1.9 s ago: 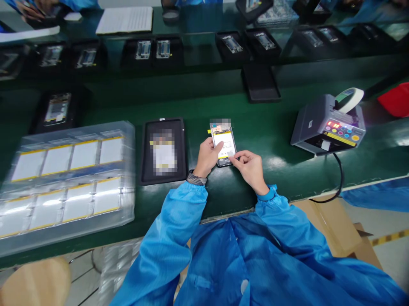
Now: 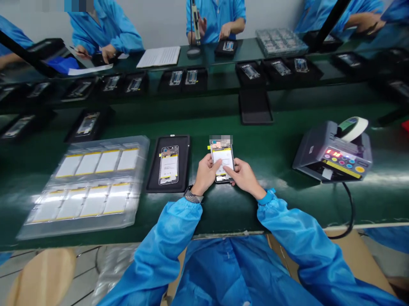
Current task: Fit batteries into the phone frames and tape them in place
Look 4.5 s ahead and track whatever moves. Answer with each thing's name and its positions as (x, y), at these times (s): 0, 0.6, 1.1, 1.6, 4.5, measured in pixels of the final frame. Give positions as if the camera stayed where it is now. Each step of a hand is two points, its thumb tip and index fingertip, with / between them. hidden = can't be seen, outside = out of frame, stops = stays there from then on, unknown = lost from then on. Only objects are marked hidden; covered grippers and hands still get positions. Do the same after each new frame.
phone frame with white battery fitted: (222, 160) (217, 152) (243, 108) (242, 107) (230, 104)
left hand: (225, 159)/(221, 155) (218, 151)/(218, 152) (218, 152)/(220, 159) (220, 156)/(220, 160) (221, 155)/(220, 161)
right hand: (222, 168)/(227, 168) (226, 161)/(230, 158) (246, 113)/(247, 112) (245, 109)/(247, 113) unknown

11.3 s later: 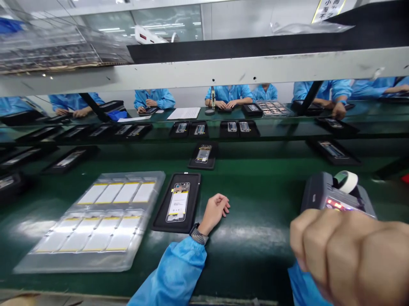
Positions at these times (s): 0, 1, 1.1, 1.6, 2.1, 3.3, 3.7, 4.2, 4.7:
left hand: (229, 198)/(227, 203) (233, 198)/(233, 197) (232, 197)/(232, 191) (236, 201)/(235, 187) (243, 209)/(252, 203) (244, 198)/(240, 210) (241, 197)/(237, 210) (242, 198)/(238, 210) (240, 196)/(238, 205)

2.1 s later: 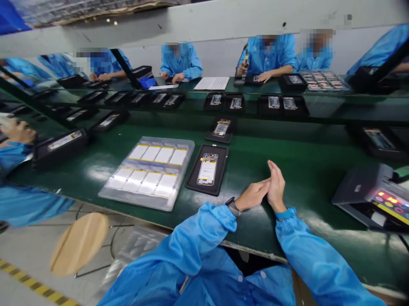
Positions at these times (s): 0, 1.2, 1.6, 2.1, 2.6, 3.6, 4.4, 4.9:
left hand: (271, 185)/(279, 182) (272, 176)/(264, 186) (270, 175)/(261, 186) (271, 175)/(262, 186) (268, 174)/(263, 181) (265, 173)/(258, 167) (265, 173)/(261, 167) (266, 173)/(262, 169)
right hand: (272, 170)/(267, 163) (265, 170)/(261, 171) (262, 170)/(259, 168) (261, 172)/(260, 169) (260, 170)/(258, 170) (260, 169)/(257, 170) (258, 172)/(258, 169) (259, 172)/(258, 170)

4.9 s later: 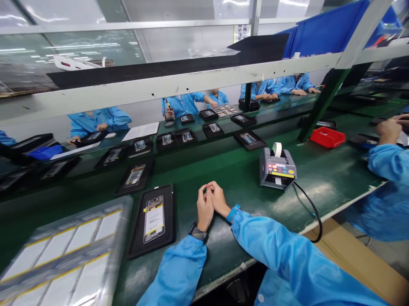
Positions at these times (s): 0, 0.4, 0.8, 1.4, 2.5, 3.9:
left hand: (210, 189)/(208, 186) (210, 189)/(208, 186) (210, 189)/(208, 185) (210, 189)/(208, 186) (134, 221)/(136, 222) (102, 216)/(99, 220)
right hand: (208, 190)/(206, 188) (208, 191)/(206, 189) (207, 191)/(206, 189) (208, 191)/(206, 189) (207, 188)/(209, 188) (218, 155)/(219, 151)

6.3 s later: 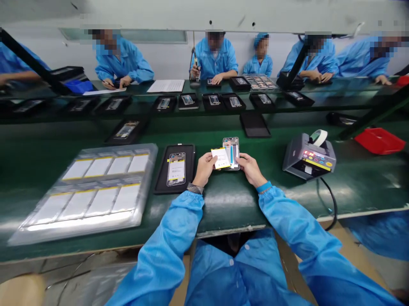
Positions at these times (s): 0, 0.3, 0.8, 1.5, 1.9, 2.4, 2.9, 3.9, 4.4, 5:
phone frame with blue adhesive strips: (231, 154) (230, 157) (230, 157) (236, 164) (235, 161) (237, 162) (235, 165) (230, 166) stops
white battery with yellow edges: (220, 158) (224, 160) (226, 159) (232, 168) (231, 164) (233, 165) (232, 168) (227, 171) stops
left hand: (220, 156)/(219, 155) (224, 158)/(222, 157) (225, 160)/(218, 153) (234, 163)/(227, 166) (235, 170)/(227, 163) (236, 174)/(228, 164) (236, 171)/(228, 165) (229, 160)/(226, 163) stops
right hand: (235, 158)/(236, 156) (233, 163)/(233, 160) (231, 166)/(231, 162) (232, 158)/(234, 158) (231, 155)/(234, 156) (234, 156)/(236, 157) (233, 155)/(235, 159) (230, 159)/(229, 161) stops

